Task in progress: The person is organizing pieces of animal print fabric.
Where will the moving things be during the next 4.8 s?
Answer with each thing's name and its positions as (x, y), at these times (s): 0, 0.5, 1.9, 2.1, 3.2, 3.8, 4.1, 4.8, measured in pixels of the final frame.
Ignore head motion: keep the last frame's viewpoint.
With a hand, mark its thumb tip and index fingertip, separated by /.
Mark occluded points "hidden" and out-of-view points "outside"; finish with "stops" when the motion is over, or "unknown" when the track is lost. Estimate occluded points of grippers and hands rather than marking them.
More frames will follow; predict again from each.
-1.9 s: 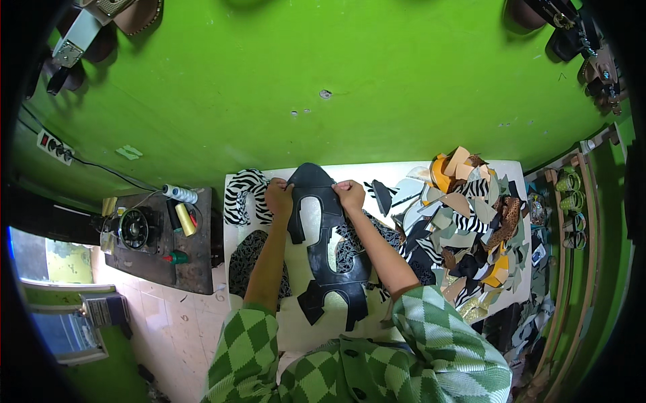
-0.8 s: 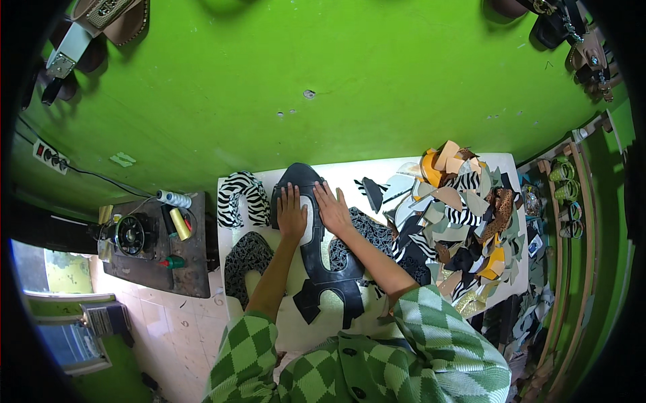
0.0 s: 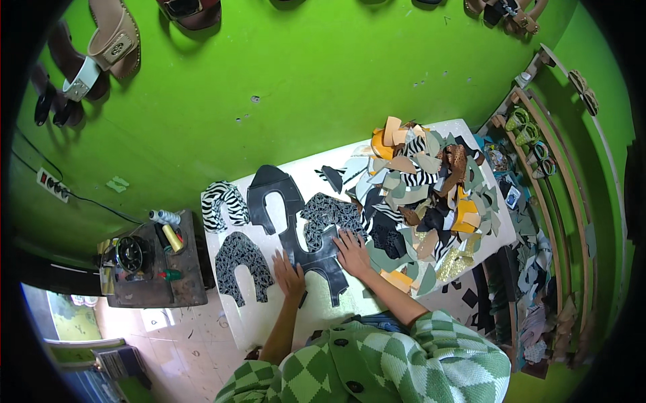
black U-shaped leather piece: (305, 256) (309, 256) (332, 282) (327, 270) (327, 267) (336, 286) (358, 291) (358, 291)
black U-shaped leather piece: (318, 266) (317, 276) (316, 304) (309, 298) (316, 303) stops
bunch of black fabric pieces: (388, 237) (388, 237) (388, 237) (388, 237) (388, 237) (371, 243) (402, 227) (411, 237)
left hand: (298, 267)/(284, 254) (306, 285)/(293, 268) (308, 294)/(302, 283) (297, 285)/(289, 273) (305, 258)/(297, 245) (317, 283)/(309, 270) (320, 284)/(313, 273) (380, 261)/(375, 246)
right hand: (339, 256)/(336, 238) (344, 253)/(339, 243) (337, 299)/(333, 282) (349, 284)/(347, 265) (397, 256)/(402, 239) (393, 255)/(391, 249) (424, 222)/(423, 218) (442, 211)/(434, 213)

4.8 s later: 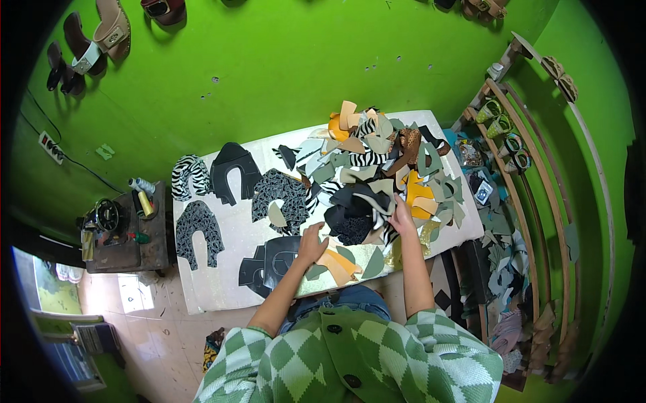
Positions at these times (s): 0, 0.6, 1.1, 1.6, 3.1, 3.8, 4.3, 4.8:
gray leopard-print U-shaped fabric: (280, 187) (281, 186) (291, 191) (291, 191) (376, 194) (372, 204) (282, 195) (275, 209)
bunch of black fabric pieces: (353, 214) (347, 227) stops
left hand: (326, 240)/(323, 224) (295, 228)/(292, 215) (297, 212)/(293, 207) (291, 221)/(291, 211) (296, 218)/(293, 214) (317, 221)/(312, 211) (240, 223)/(255, 220) (249, 219)/(259, 220)
right hand: (394, 194)/(385, 196) (386, 204)/(389, 196) (371, 211)/(371, 202) (324, 198)/(328, 187) (386, 193)/(394, 173) (387, 192)/(392, 175) (285, 200)/(278, 179) (293, 214)/(283, 202)

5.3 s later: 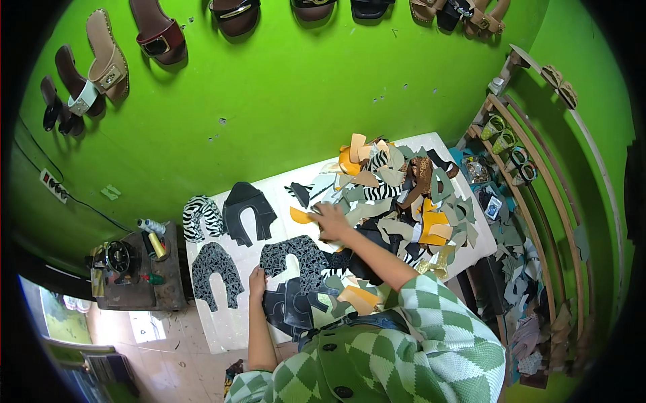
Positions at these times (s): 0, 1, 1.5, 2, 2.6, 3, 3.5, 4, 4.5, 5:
zebra-print U-shaped fabric: (383, 192) (383, 192) (395, 196) (442, 164) (355, 236) (317, 287) (312, 306) (312, 307) (303, 297) (307, 299)
left hand: (262, 270)/(266, 267) (285, 284)/(277, 275) (296, 261)/(292, 251) (346, 243)/(338, 230) (341, 238)/(341, 234) (302, 292)/(305, 289) (295, 302)/(290, 299) (317, 301)/(304, 288) (288, 297)/(287, 295) (294, 301)/(291, 301)
right hand: (321, 238)/(310, 216) (386, 185)/(379, 168) (418, 182)/(426, 174) (444, 178)/(454, 164) (402, 188)/(412, 175) (386, 185)/(389, 170) (310, 290)/(308, 282) (305, 277)/(307, 270) (312, 287)/(309, 283) (316, 286)/(315, 279)

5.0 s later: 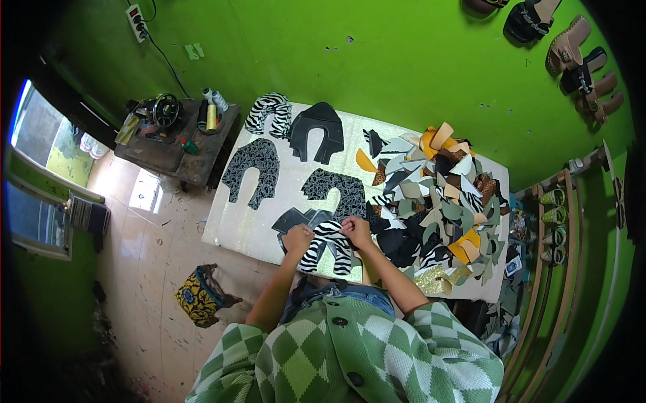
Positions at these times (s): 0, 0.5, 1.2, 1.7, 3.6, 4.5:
zebra-print U-shaped fabric: (327, 238) (327, 238) (326, 238) (329, 238) (311, 190) (279, 111)
left hand: (312, 235)/(309, 233) (310, 235)/(307, 234) (312, 240)/(313, 233) (316, 255)/(316, 239) (304, 190)/(301, 182) (264, 107)/(261, 105)
right hand: (340, 232)/(343, 226) (339, 232)/(345, 228) (343, 245)/(339, 238) (344, 252)/(338, 241) (333, 196)/(332, 199) (294, 115)/(298, 116)

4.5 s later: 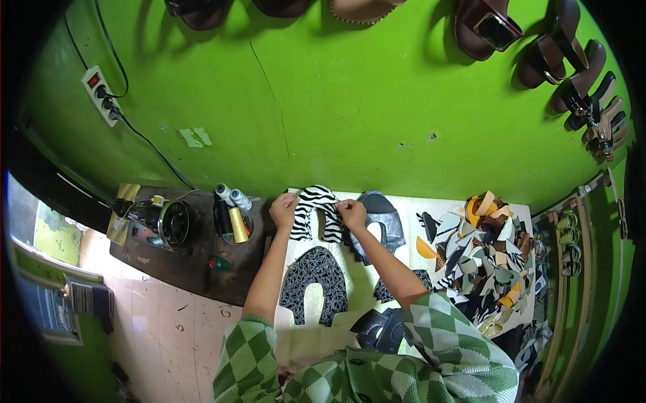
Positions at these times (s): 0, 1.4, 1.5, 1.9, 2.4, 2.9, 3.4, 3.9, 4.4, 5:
black leather toe cap piece: hidden hidden hidden hidden (418, 221) (435, 209) (426, 266) (413, 286) (401, 291) (396, 288)
left hand: (298, 200)/(292, 196) (390, 303)/(393, 288) (398, 304)/(400, 289) (415, 294)/(415, 284) (431, 228)/(432, 217) (438, 218)/(438, 205) (422, 277)/(422, 263) (384, 324)/(373, 313) (368, 326)/(372, 316) (359, 321)/(364, 319)
right hand: (337, 205)/(340, 206) (454, 301)/(470, 282) (460, 297)/(473, 280) (487, 284)/(496, 274) (476, 288)/(483, 278) (476, 291)/(484, 279) (451, 291)/(451, 282) (420, 303)/(419, 302) (416, 305)/(414, 301) (410, 306)/(407, 300)

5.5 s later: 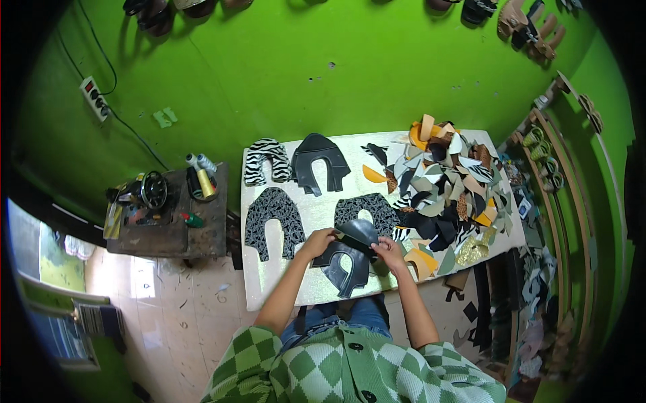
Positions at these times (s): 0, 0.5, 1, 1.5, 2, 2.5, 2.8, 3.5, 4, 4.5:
black leather toe cap piece: (357, 232) (345, 235) stops
left hand: (334, 243)/(339, 237) (328, 236)/(325, 235) (326, 242)/(323, 238) (327, 243)/(324, 240) (328, 251)/(331, 246) (331, 262)/(338, 250) (332, 262)/(338, 250) (332, 260)/(338, 248) (333, 261)/(338, 248) (334, 268)/(337, 250)
right hand: (372, 246)/(374, 242) (359, 245)/(363, 241) (362, 248)/(367, 245) (362, 249)/(368, 247) (356, 255)/(354, 250) (352, 266)/(348, 252) (351, 266)/(348, 253) (349, 261)/(345, 247) (354, 268)/(352, 251) (362, 268)/(359, 254)

